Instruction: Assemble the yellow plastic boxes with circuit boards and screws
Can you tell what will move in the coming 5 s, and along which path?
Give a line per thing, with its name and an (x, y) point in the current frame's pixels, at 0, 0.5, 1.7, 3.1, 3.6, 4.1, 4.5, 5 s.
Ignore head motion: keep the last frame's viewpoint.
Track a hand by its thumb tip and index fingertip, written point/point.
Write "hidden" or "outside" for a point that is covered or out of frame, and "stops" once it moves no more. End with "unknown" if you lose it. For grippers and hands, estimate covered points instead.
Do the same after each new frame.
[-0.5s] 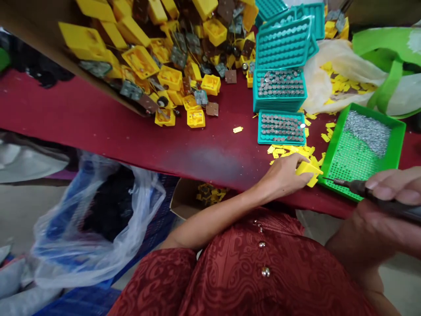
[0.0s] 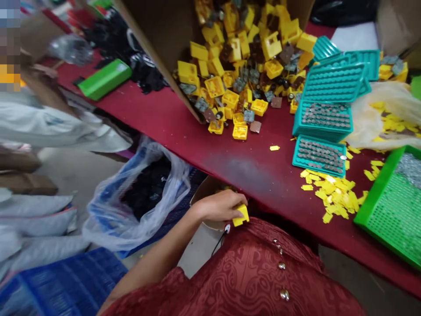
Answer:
yellow plastic box: (240, 131) (240, 131) (247, 174) (248, 182) (252, 198) (278, 203) (288, 186) (291, 193)
small wired circuit board: (255, 127) (255, 127) (264, 185) (263, 182) (265, 190) (291, 188) (295, 171) (293, 172)
round black buzzer: hidden hidden (267, 163) (284, 191) (284, 192) (303, 172) (305, 190) (294, 198)
left hand: (238, 215)/(243, 211) (230, 147)/(230, 140) (252, 178)/(250, 166) (252, 196)/(248, 174) (255, 192)/(251, 187) (275, 195)/(286, 198) (292, 186)/(296, 177) (295, 194)/(299, 181)

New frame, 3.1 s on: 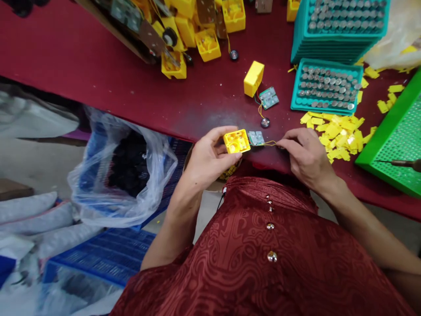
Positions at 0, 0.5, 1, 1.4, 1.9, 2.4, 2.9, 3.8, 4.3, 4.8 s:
yellow plastic box: (237, 141) (246, 160) (279, 161) (292, 137) (295, 145) (298, 149) (297, 149) (287, 152) (266, 137) (276, 146)
small wired circuit board: (257, 138) (260, 148) (293, 140) (299, 115) (295, 119) (304, 124) (308, 123) (312, 131) (274, 145) (272, 167)
round black buzzer: (282, 145) (281, 146) (307, 116) (310, 139) (296, 151) (294, 156) hidden hidden hidden (282, 153)
left hand: (245, 157)/(236, 131) (248, 153)/(242, 148) (275, 152)/(287, 153) (296, 137)/(299, 124) (300, 147)/(302, 130) (304, 157)/(306, 135) (326, 156)/(302, 137) (317, 161)/(294, 145) (266, 139)/(271, 127) (287, 150)/(285, 134)
right hand: (289, 144)/(275, 145) (283, 147)/(280, 147) (312, 119)/(309, 118) (313, 138)/(310, 139) (298, 151)/(293, 153) (301, 155)/(296, 161) (338, 145)/(328, 141) (311, 120)/(312, 124) (279, 147)/(275, 150) (289, 171)/(277, 176)

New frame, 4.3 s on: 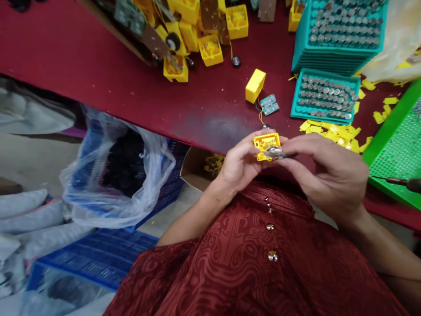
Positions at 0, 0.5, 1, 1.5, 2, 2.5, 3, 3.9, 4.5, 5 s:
yellow plastic box: (266, 145) (276, 155) (278, 155) (279, 155) (287, 155) (287, 157) (285, 152) (284, 153) (286, 155) (288, 157)
small wired circuit board: (274, 154) (272, 175) (273, 177) (276, 179) (282, 178) (299, 150) (298, 126) (279, 175) (289, 157) (290, 160)
round black buzzer: hidden (282, 162) (283, 161) (287, 162) (290, 163) (291, 162) (290, 158) (290, 159) hidden hidden
left hand: (266, 147)/(271, 135) (287, 159)/(285, 143) (286, 160)/(288, 143) (307, 164)/(291, 148) (300, 160)/(299, 135) (290, 166)/(297, 142) (314, 147)/(291, 142) (304, 156)/(298, 135) (286, 166)/(293, 134) (300, 177)/(298, 144)
right hand: (279, 157)/(275, 159) (288, 180)/(277, 185) (287, 184)/(278, 186) (288, 187)/(282, 187) (294, 185)/(290, 188) (313, 145)/(303, 146) (305, 123)/(300, 126) (293, 180)/(282, 186) (301, 153)/(296, 154) (299, 152)/(290, 154)

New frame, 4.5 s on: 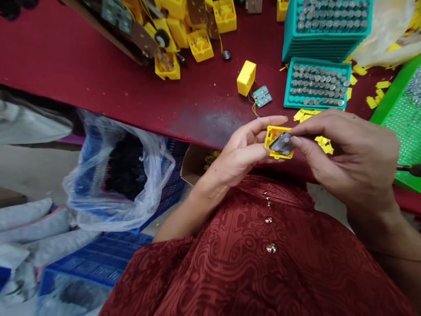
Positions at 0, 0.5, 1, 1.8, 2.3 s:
grey electric screwdriver: (413, 169) (413, 169) (413, 169) (413, 169) outside
yellow plastic box: (279, 142) (281, 143) (284, 144) (290, 135) (314, 137)
small wired circuit board: (282, 143) (283, 146) (285, 147) (290, 135) (314, 138)
left hand: (279, 152)/(285, 122) (293, 162)/(291, 130) (300, 159)/(294, 129) (301, 134)/(293, 115) (333, 141)/(317, 126)
right hand: (294, 138)/(288, 139) (292, 137)/(283, 141) (292, 139)/(284, 145) (305, 148)/(301, 136) outside

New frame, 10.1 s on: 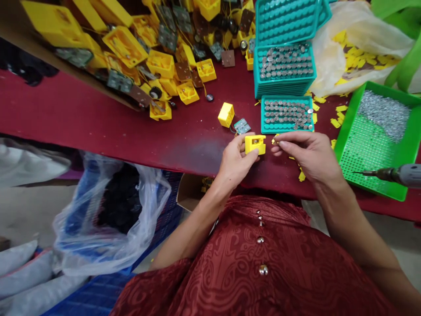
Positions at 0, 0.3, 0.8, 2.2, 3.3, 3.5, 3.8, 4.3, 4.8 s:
yellow plastic box: (255, 145) (258, 144) (259, 144) (256, 146) (267, 152) (259, 148) (261, 151) (258, 149) (263, 151)
silver button cell battery: (276, 142) (277, 142) (267, 142) hidden hidden hidden hidden hidden hidden
small yellow battery cover: hidden hidden hidden hidden hidden hidden hidden (293, 143) (266, 148)
left hand: (259, 150)/(256, 135) (262, 150)/(258, 134) (260, 151)/(259, 133) (259, 142)/(257, 136) (273, 157)/(268, 143) (265, 150)/(262, 139) (265, 152)/(261, 142) (263, 151)/(259, 139) (266, 156)/(264, 140)
right hand: (275, 143)/(273, 138) (274, 145)/(274, 139) (265, 143)/(266, 140) (296, 126)/(292, 128) (268, 148)/(281, 141) (291, 145)/(287, 147) (281, 150)/(278, 156) (297, 140)/(292, 141) (268, 150)/(269, 149)

